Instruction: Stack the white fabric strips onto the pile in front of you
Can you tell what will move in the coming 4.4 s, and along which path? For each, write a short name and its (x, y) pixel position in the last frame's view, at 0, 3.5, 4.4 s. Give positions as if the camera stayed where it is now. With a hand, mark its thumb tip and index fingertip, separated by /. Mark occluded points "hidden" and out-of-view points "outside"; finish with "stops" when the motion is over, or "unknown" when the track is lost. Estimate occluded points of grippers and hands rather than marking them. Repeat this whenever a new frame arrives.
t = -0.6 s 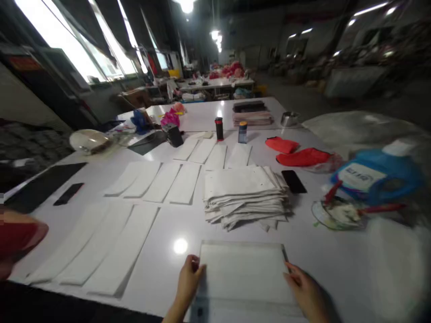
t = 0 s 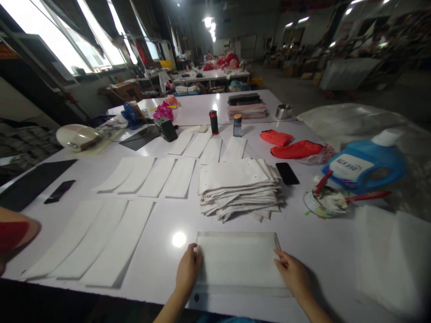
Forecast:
white fabric strip: (122, 242) (182, 262) (237, 261)
left hand: (198, 256)/(198, 247) (102, 303)/(109, 299) (197, 254)/(193, 254)
right hand: (279, 259)/(275, 253) (268, 250)/(270, 236) (279, 259)/(279, 251)

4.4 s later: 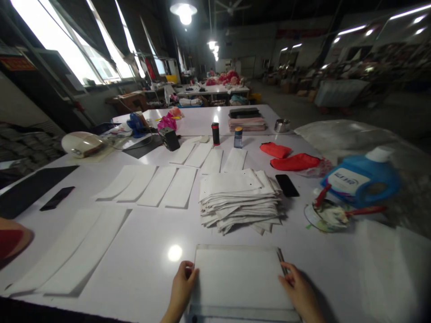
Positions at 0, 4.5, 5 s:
white fabric strip: (181, 187) (170, 206) (234, 261)
left hand: (197, 268)/(193, 268) (127, 230)/(130, 229) (174, 267)/(172, 269)

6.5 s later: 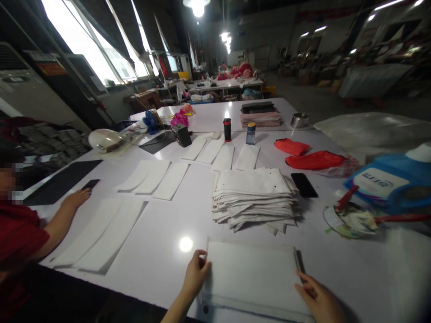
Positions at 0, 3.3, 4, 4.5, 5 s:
white fabric strip: (115, 235) (115, 235) (120, 229) (233, 259) (254, 271)
left hand: (208, 262)/(206, 255) (140, 269)/(142, 259) (82, 264)/(86, 261) (159, 288)/(164, 290) (205, 255)/(204, 253)

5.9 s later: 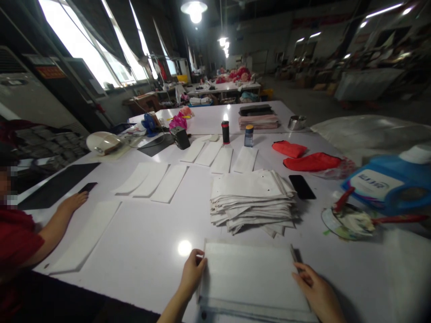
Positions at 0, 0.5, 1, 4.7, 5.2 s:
white fabric strip: (170, 182) (170, 182) (170, 182) (167, 182) (199, 215)
left hand: (204, 259)/(203, 256) (209, 260)/(207, 249) (238, 283)/(239, 257) (147, 201)/(150, 199) unknown

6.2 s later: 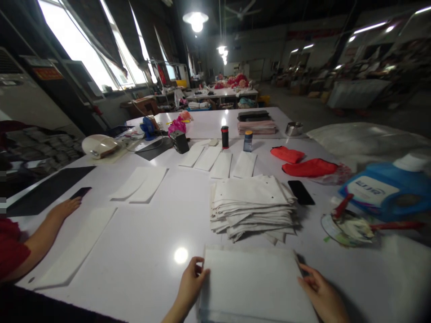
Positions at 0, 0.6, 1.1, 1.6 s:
left hand: (207, 268)/(204, 263) (209, 267)/(204, 263) (219, 272)/(221, 258) (240, 286)/(240, 261)
right hand: (300, 278)/(300, 267) (299, 275)/(300, 267) (298, 275)/(299, 269) (266, 277)/(262, 258)

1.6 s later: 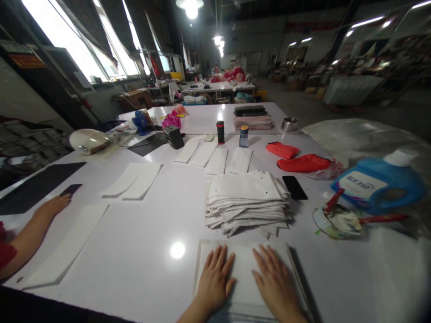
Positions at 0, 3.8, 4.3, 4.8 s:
white fabric strip: (69, 245) (124, 226) (247, 278) (246, 272)
left hand: (233, 280)/(233, 256) (46, 283)/(53, 273) (178, 275)/(177, 277) (199, 258)/(198, 251)

